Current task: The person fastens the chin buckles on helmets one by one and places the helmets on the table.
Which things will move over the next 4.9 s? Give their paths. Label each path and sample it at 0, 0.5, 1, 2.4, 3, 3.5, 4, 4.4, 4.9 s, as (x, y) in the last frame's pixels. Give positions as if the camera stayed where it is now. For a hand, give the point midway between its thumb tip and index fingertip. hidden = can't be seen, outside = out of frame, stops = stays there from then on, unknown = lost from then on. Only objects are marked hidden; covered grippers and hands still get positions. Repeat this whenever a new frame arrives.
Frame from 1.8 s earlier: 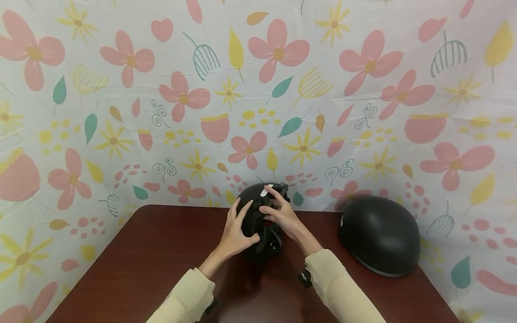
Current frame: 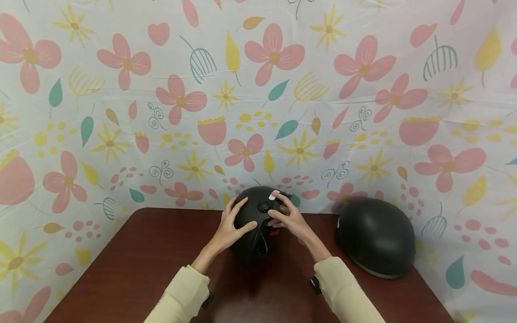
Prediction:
black helmet: (257, 223) (261, 224) (264, 223) (269, 228) (269, 228) (271, 230) (271, 231) stops
left hand: (260, 210) (264, 212) (259, 212) (264, 220) (265, 221) (267, 223) (267, 224) stops
right hand: (280, 201) (285, 205) (291, 206) (295, 210) stops

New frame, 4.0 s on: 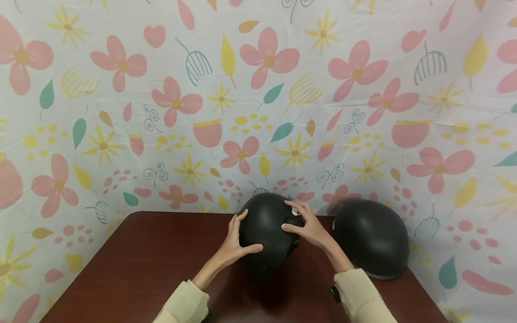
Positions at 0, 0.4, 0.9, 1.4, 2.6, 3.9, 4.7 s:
black helmet: (267, 233) (267, 236) (269, 236) (270, 238) (270, 244) (256, 250) (243, 246)
left hand: (263, 226) (259, 229) (262, 229) (261, 232) (256, 236) (248, 232) (238, 221)
right hand: (293, 214) (292, 213) (294, 213) (294, 213) (292, 220) (280, 228) (271, 222)

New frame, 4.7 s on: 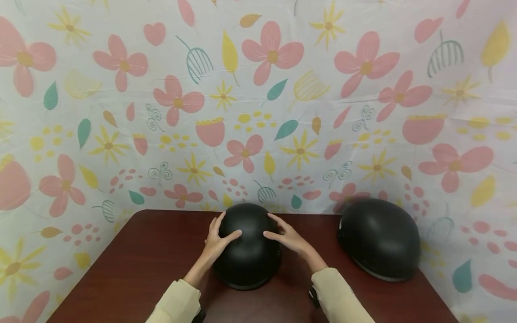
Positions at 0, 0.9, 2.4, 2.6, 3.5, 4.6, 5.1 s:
black helmet: (380, 240) (380, 240) (382, 241) (384, 243) (369, 248) (346, 251) (341, 253)
left hand: (242, 221) (323, 213) (381, 235) (378, 236) (362, 240) (332, 241) (324, 241)
right hand: (276, 222) (373, 207) (414, 222) (414, 224) (399, 230) (375, 232) (370, 232)

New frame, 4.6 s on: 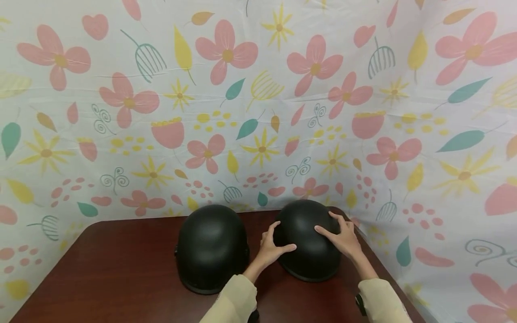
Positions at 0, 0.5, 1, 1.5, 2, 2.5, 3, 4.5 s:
black helmet: (308, 240) (303, 243) (303, 242) (301, 242) (295, 236) (292, 232) (292, 230) (286, 225)
left hand: (295, 233) (289, 234) (289, 234) (288, 234) (284, 225) (288, 221) (289, 219) (282, 210)
right hand: (333, 220) (328, 221) (328, 221) (327, 221) (325, 219) (327, 219) (321, 208) (315, 206)

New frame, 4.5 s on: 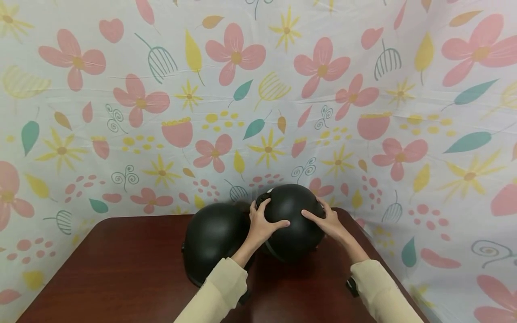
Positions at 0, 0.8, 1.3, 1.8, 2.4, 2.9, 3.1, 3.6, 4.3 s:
left hand: (287, 209) (289, 212) (293, 212) (287, 210) (280, 218) (285, 215) (286, 214) (289, 211) (292, 212)
right hand: (320, 205) (324, 207) (308, 202) (308, 203) (311, 204) (317, 205) (319, 205) (322, 207) (322, 214)

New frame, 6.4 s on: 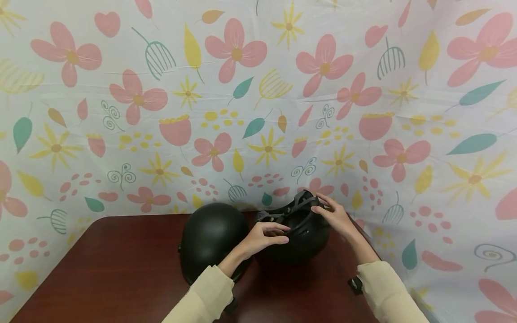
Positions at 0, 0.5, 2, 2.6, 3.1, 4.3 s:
left hand: (297, 234) (292, 234) (295, 239) (282, 223) (277, 222) (265, 215)
right hand: (323, 199) (325, 202) (331, 212) (338, 220) (342, 222) (314, 203)

